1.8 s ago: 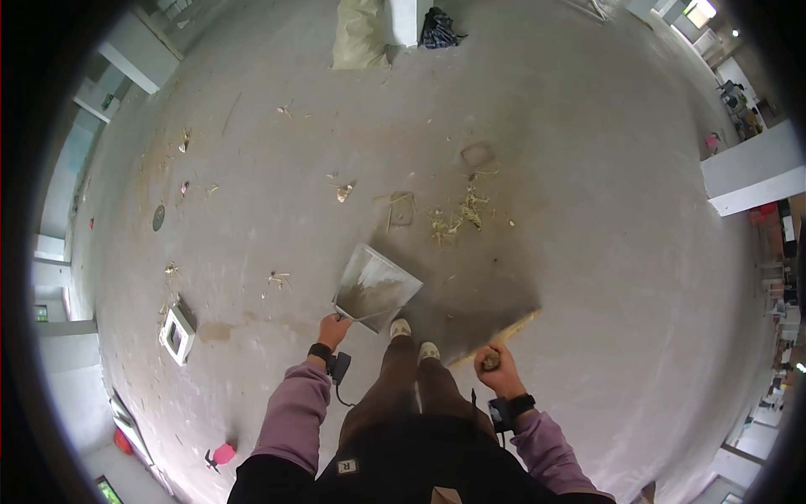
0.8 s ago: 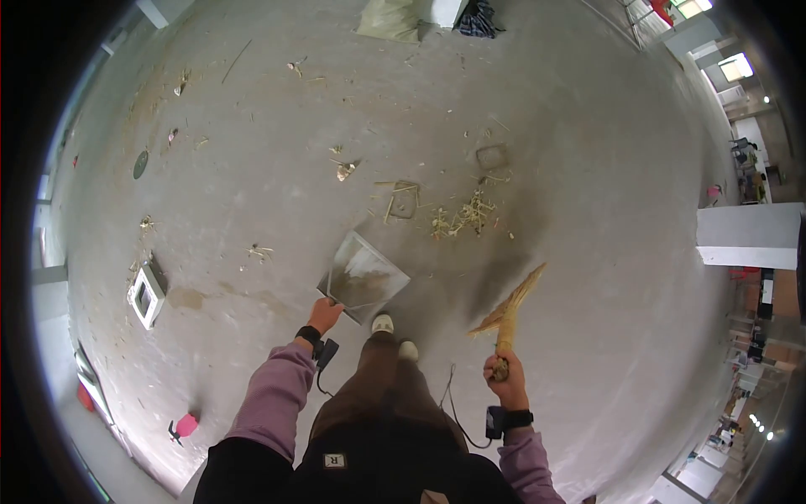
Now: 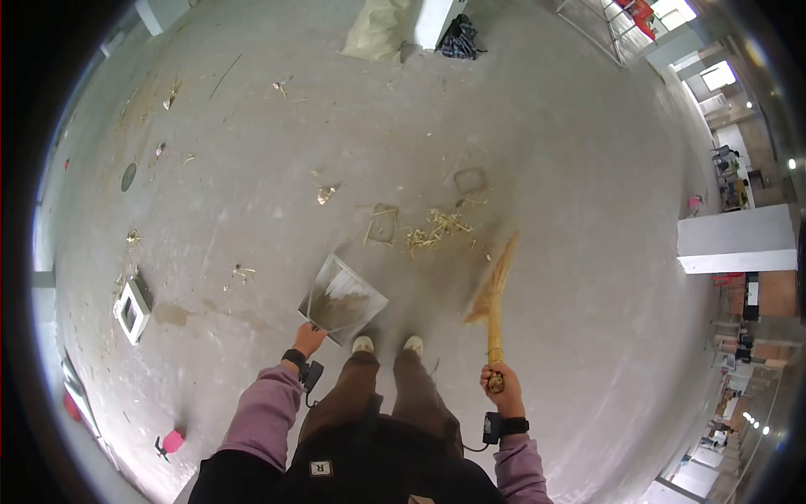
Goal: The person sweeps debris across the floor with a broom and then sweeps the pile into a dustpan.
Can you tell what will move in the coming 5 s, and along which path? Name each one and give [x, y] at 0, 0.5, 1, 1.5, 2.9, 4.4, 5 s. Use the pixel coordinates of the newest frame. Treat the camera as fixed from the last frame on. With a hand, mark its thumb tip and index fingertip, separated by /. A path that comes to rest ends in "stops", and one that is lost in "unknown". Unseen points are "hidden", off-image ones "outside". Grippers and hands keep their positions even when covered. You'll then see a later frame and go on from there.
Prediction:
straw broom: [495, 300] [501, 288] [525, 253] [534, 270] [562, 196] [616, 201] [576, 179]
metal dustpan with long handle: [341, 300] [360, 293] [374, 289] [376, 283] [471, 252] [508, 214] [511, 227]
left hand: [323, 330]/[319, 330] [337, 330]/[331, 334] [351, 320]/[342, 326] [361, 315]/[349, 316] [438, 282]/[435, 290] [491, 250]/[492, 254] [493, 259]/[493, 264]
right hand: [494, 364]/[492, 364] [479, 332]/[479, 328] [558, 321]/[551, 325] [522, 307]/[523, 310] [572, 243]/[571, 247] [598, 204]/[598, 205] [587, 223]/[585, 226]

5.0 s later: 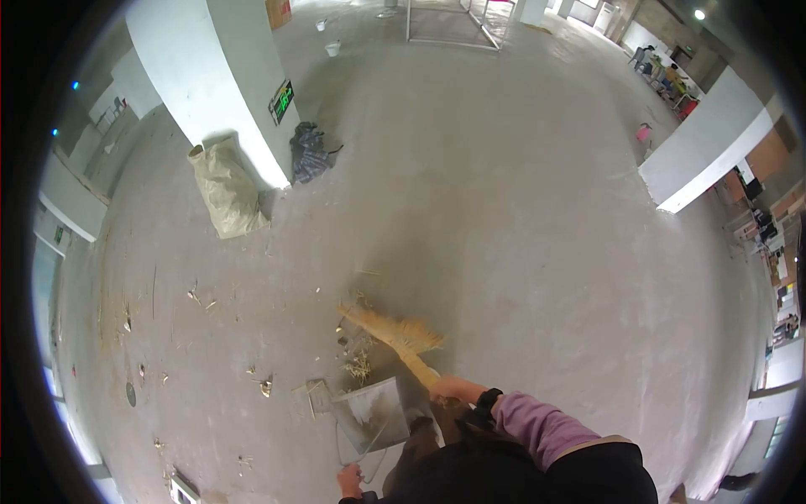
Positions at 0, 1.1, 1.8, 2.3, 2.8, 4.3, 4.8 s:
straw broom: [403, 344] [610, 300] [491, 215] [511, 205] [558, 181] [569, 147] [501, 109]
metal dustpan with long handle: [371, 416] [414, 352] [437, 308] [421, 325] [434, 284] [454, 202] [471, 181]
left hand: [354, 465]/[358, 467] [368, 405]/[370, 411] [415, 369]/[412, 367] [411, 372]/[407, 365] [419, 326]/[416, 330] [455, 224]/[456, 229] [478, 208]/[480, 212]
right hand: [435, 397]/[436, 399] [588, 298]/[588, 302] [499, 266]/[499, 267] [539, 241]/[539, 245] [545, 203]/[544, 198] [553, 143]/[553, 145] [502, 133]/[505, 133]

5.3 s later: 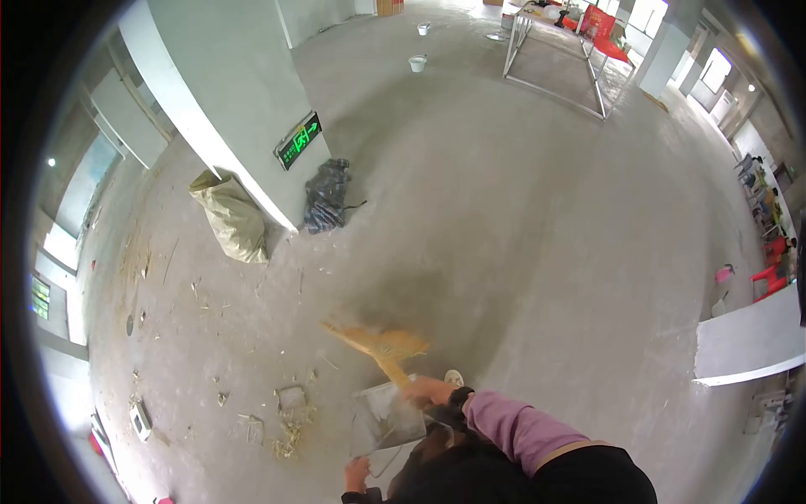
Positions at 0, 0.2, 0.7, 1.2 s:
straw broom: [383, 353] [397, 357] [549, 300] [566, 250]
metal dustpan with long handle: [389, 416] [380, 421] [370, 397] [396, 329]
left hand: [368, 463]/[367, 463] [368, 463]/[363, 459] [361, 442]/[355, 440] [367, 398]/[364, 401]
right hand: [416, 403]/[410, 399] [449, 400]/[442, 395] [536, 315]/[535, 318] [542, 238]/[542, 239]

